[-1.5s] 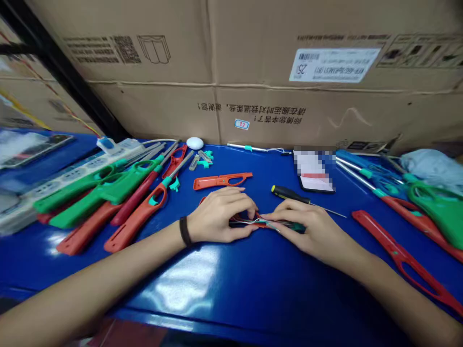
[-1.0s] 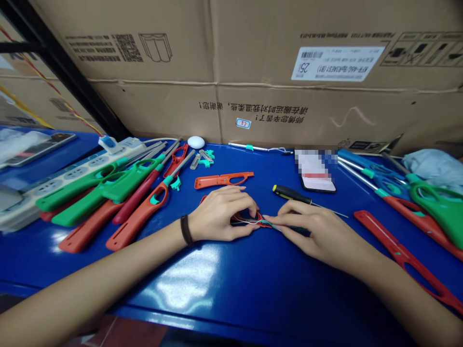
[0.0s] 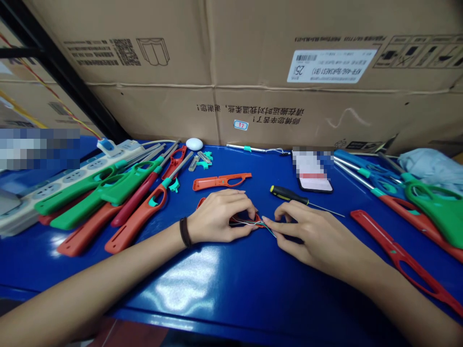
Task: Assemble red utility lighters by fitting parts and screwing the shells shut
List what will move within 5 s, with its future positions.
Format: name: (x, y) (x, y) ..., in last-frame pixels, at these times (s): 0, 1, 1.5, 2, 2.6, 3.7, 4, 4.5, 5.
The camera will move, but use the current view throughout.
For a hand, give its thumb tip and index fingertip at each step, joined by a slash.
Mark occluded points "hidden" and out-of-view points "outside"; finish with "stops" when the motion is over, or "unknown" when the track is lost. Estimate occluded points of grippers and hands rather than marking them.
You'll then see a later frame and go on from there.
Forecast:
open red lighter shell base: (242, 220) (235, 214) (237, 220) (228, 212) (235, 216) (238, 220) stops
left hand: (258, 226)/(253, 221) (237, 191)/(238, 193) (254, 230)/(253, 225) (273, 226)/(271, 224) (254, 219)/(261, 223) (256, 225)/(256, 223) (247, 223)/(247, 228) (249, 226)/(247, 229) (251, 228)/(249, 232)
right hand: (280, 231)/(265, 227) (277, 232)/(276, 227) (280, 231)/(277, 226) (281, 226)/(278, 232) (280, 227)/(279, 232) (278, 228)/(278, 235) (278, 229)/(274, 234) stops

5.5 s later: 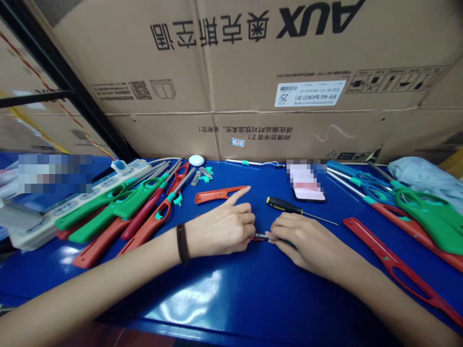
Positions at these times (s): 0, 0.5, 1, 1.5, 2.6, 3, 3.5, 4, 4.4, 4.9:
open red lighter shell base: (237, 233) (234, 230) (233, 230) (234, 229) (233, 233) (232, 230) (235, 233) (238, 234) (230, 235) (228, 234)
left hand: (251, 236)/(248, 240) (240, 226)/(241, 229) (244, 237)/(246, 239) (249, 238)/(251, 238) (247, 233)/(254, 235) (239, 235)/(244, 237) (247, 236)/(247, 241) (243, 247)/(248, 245) (228, 250)/(247, 227) (226, 233)/(229, 236)

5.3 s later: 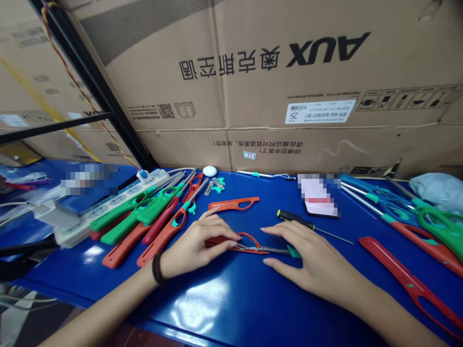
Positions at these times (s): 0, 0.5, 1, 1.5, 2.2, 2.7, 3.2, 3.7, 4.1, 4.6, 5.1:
clear fuel tank: (209, 188) (209, 188) (214, 201) (222, 222) (221, 241) (220, 241) (220, 241) (221, 242) (221, 241) (223, 244) (221, 237)
left hand: (235, 244)/(242, 244) (207, 205)/(207, 206) (213, 191)/(208, 188) (220, 227)/(226, 221) (223, 246)/(233, 239) (224, 247)/(234, 238) (223, 246)/(232, 239) (224, 247)/(232, 239) (223, 246)/(232, 239) (226, 248)/(237, 241) (225, 244)/(234, 234)
right hand: (270, 261)/(263, 236) (247, 241)/(238, 241) (244, 246)/(242, 249) (244, 245)/(241, 247) (250, 241)/(246, 245) (248, 242)/(245, 245) (247, 242)/(245, 243) (247, 242)/(243, 244) (247, 243)/(245, 244) (247, 243)/(244, 246) (248, 241)/(245, 238)

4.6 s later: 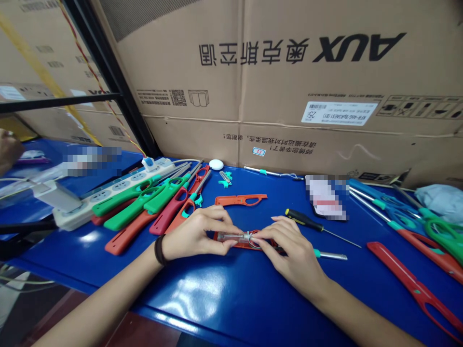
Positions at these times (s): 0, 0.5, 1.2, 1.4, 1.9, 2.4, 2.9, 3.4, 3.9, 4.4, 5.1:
open red lighter shell base: (243, 243) (243, 243) (243, 243) (243, 243) (243, 243) (243, 239) (245, 234) (248, 236) (250, 237) (252, 235) (253, 236)
metal nozzle tube with teal collar: (317, 254) (317, 254) (317, 254) (317, 254) (317, 254) (317, 254) (313, 251) (293, 248) (321, 250) (327, 249) (326, 243)
left hand: (236, 242)/(247, 236) (236, 238)/(245, 228) (235, 241)/(244, 231) (234, 243)/(240, 236) (236, 239)/(243, 227) (235, 246)/(242, 235) (238, 234)/(236, 231) (240, 239)/(245, 236) (250, 244)/(257, 240) (253, 244)/(258, 240) (260, 240)/(261, 241)
right hand: (258, 238)/(255, 241) (259, 236)/(256, 233) (258, 238)/(254, 239) (255, 241)/(251, 243) (255, 240)/(251, 242) (251, 244)/(247, 243) (258, 241)/(249, 240) (288, 214)/(275, 214) (270, 244)/(265, 243) (268, 244)/(262, 241) (270, 239)/(269, 242)

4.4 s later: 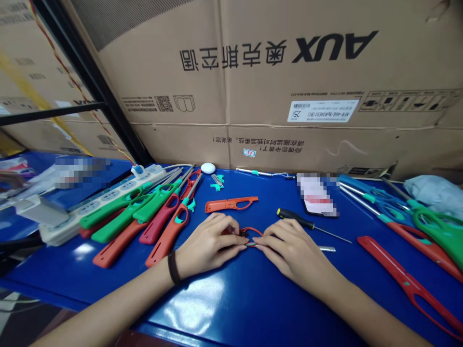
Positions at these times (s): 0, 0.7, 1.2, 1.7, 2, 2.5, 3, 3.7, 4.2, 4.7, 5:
metal nozzle tube with teal collar: (315, 248) (314, 242) (313, 240) (317, 248) (315, 244) (313, 237) (295, 238) stops
red lighter shell cover: (231, 203) (231, 203) (231, 203) (231, 203) (231, 203) (231, 203) (233, 205) (240, 224) (255, 203) (248, 211) (250, 212)
teal plastic trigger: (216, 186) (216, 186) (216, 186) (216, 186) (216, 186) (216, 186) (216, 186) (216, 186) (216, 186) (221, 185) (239, 201)
left hand: (244, 247)/(249, 243) (251, 243)/(253, 244) (248, 244)/(251, 243) (248, 251)/(251, 244) (248, 249)/(250, 244) (251, 251)/(251, 241) (223, 208)/(229, 204) (231, 217)/(242, 219) (216, 192)/(219, 190) (221, 188)/(218, 187) (238, 204)/(239, 202)
right hand: (259, 246)/(253, 244) (262, 241)/(260, 244) (264, 242)/(260, 246) (263, 247)/(259, 246) (264, 245)/(259, 245) (263, 245)/(256, 243) (273, 229)/(267, 223) (277, 234)/(266, 220) (284, 219)/(276, 210) (280, 224)/(267, 213) (281, 223)/(270, 214)

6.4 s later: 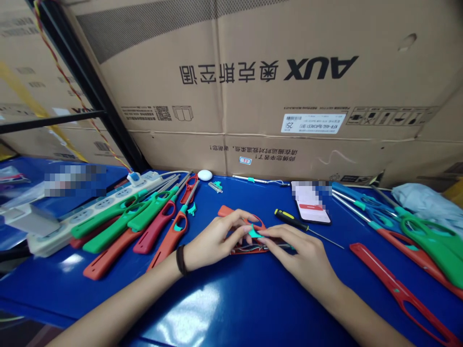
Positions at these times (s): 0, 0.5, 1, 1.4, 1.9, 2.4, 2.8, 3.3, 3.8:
metal nozzle tube with teal collar: (288, 247) (288, 247) (311, 245) (319, 255) (285, 255) (322, 264) (282, 254) (284, 251) (311, 252)
teal plastic trigger: (254, 234) (253, 238) (249, 240) (249, 242) (248, 243) (244, 244) (247, 241) (250, 243) (245, 244)
left hand: (251, 228)/(259, 223) (252, 235)/(258, 225) (245, 255)/(247, 253) (244, 254)/(247, 252) (243, 254)/(244, 255) (233, 255)/(241, 255) (234, 255)/(244, 253) stops
right hand: (266, 239)/(259, 236) (265, 244)/(260, 244) (263, 245)/(256, 248) (264, 247)/(257, 249) (264, 249)/(259, 252) (260, 251)/(255, 255) (264, 247)/(260, 251) (265, 243)/(263, 248) (260, 246)/(259, 251)

